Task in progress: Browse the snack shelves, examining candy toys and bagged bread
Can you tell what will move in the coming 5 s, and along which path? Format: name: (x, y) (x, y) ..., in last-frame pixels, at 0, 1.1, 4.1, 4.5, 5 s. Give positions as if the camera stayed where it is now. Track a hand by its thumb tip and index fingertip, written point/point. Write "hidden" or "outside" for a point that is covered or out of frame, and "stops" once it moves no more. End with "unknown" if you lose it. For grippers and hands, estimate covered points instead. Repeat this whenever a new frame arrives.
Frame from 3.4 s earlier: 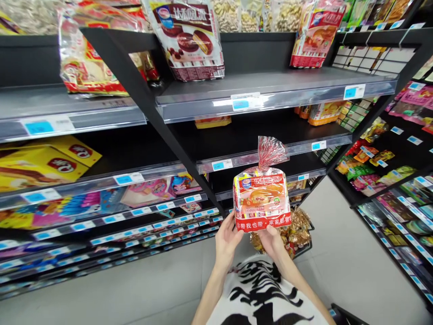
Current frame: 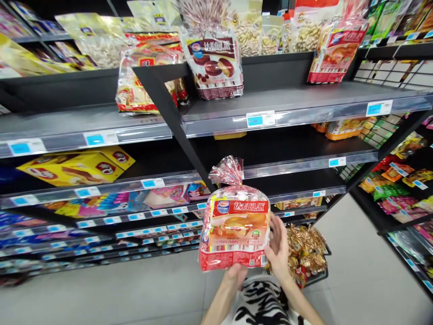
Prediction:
red and clear bag of bread: (235, 227) (255, 221) (257, 224) (259, 227) (262, 230)
left hand: (238, 265)/(252, 241) (239, 242)/(237, 225) (244, 249)/(233, 231) (253, 258)/(236, 235) (258, 263)/(240, 238)
right hand: (263, 247)/(271, 227) (270, 232)/(271, 225) unknown

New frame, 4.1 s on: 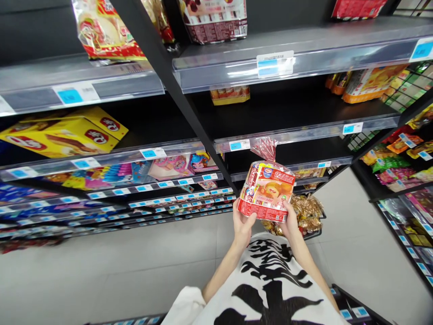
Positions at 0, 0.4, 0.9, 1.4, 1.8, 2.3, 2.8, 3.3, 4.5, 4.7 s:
red and clear bag of bread: (267, 191) (268, 195) (271, 197) stops
left hand: (256, 213)/(243, 198) (265, 220)/(247, 202) (269, 224)/(250, 204) (271, 226)/(254, 206) stops

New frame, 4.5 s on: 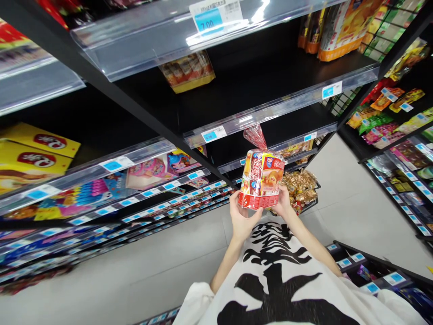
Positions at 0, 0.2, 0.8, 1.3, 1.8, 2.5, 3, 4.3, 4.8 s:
red and clear bag of bread: (262, 179) (261, 179) (259, 179) (247, 178) (232, 183) (213, 189) (209, 193) (268, 192) (305, 196)
left hand: (262, 207)/(242, 192) (262, 207)/(242, 192) (258, 208)/(238, 192) (243, 206)/(225, 190) (216, 215)/(208, 196) (186, 228)/(185, 210) (187, 234)/(184, 215) (272, 229)/(251, 213) (311, 239)/(286, 220)
right hand: (276, 186)/(269, 181) (276, 186)/(269, 181) (273, 186)/(267, 180) (263, 185)/(257, 180) (251, 187)/(250, 181) (237, 189)/(237, 182) (233, 192)/(232, 184) (286, 188)/(278, 184) (324, 193)/(316, 189)

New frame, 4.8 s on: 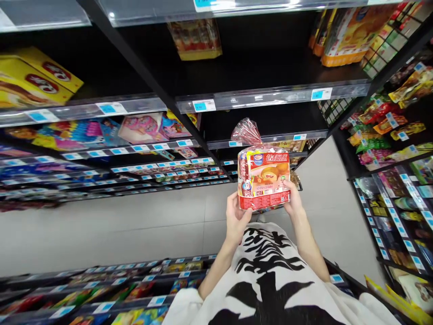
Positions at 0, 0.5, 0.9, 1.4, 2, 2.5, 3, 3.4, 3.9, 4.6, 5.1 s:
red and clear bag of bread: (264, 177) (277, 179) (279, 175) (266, 162) (257, 151) (275, 146) (315, 151) (330, 159) (307, 157) (283, 159) (264, 160)
left hand: (251, 206)/(241, 191) (270, 208)/(254, 194) (273, 202)/(256, 188) (256, 185)/(244, 172) (244, 172)/(234, 158) (269, 168)/(254, 155) (313, 174)/(296, 158) (337, 182)/(316, 168) (304, 183)/(289, 164) (279, 189)/(261, 171) (259, 191)/(243, 175)
right hand: (282, 180)/(278, 176) (293, 181)/(288, 179) (295, 178)/(289, 174) (283, 167)/(279, 163) (276, 157)/(272, 154) (294, 150)/(288, 150) (330, 157)/(323, 156) (342, 164)/(333, 163) (322, 164)/(316, 162) (302, 161)/(296, 158) (285, 162)/(280, 156)

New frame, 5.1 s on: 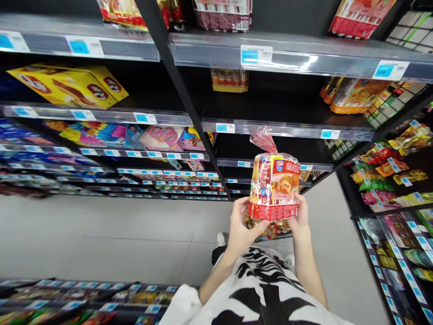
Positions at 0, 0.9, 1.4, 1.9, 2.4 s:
red and clear bag of bread: (274, 187) (279, 190) (273, 194) (260, 213) (265, 208)
left hand: (267, 220)/(252, 199) (262, 211)/(252, 196) (258, 213)/(248, 199) (260, 214)/(269, 209) (245, 207)/(253, 205)
right hand: (293, 192)/(288, 185) (297, 199)/(297, 190) (290, 202)/(292, 191) (292, 211)/(289, 191) (284, 202)/(283, 195)

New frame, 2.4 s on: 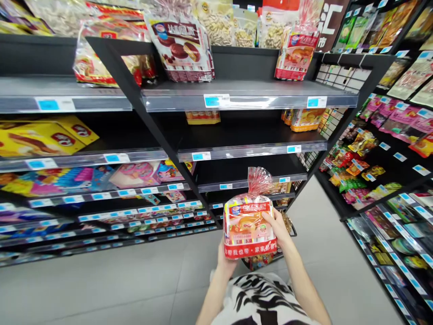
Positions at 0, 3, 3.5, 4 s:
red and clear bag of bread: (249, 226) (308, 61) (306, 58) (306, 58)
left hand: (229, 228)/(238, 225) (299, 74)/(316, 39) (335, 45)/(346, 33) (253, 221)/(258, 214)

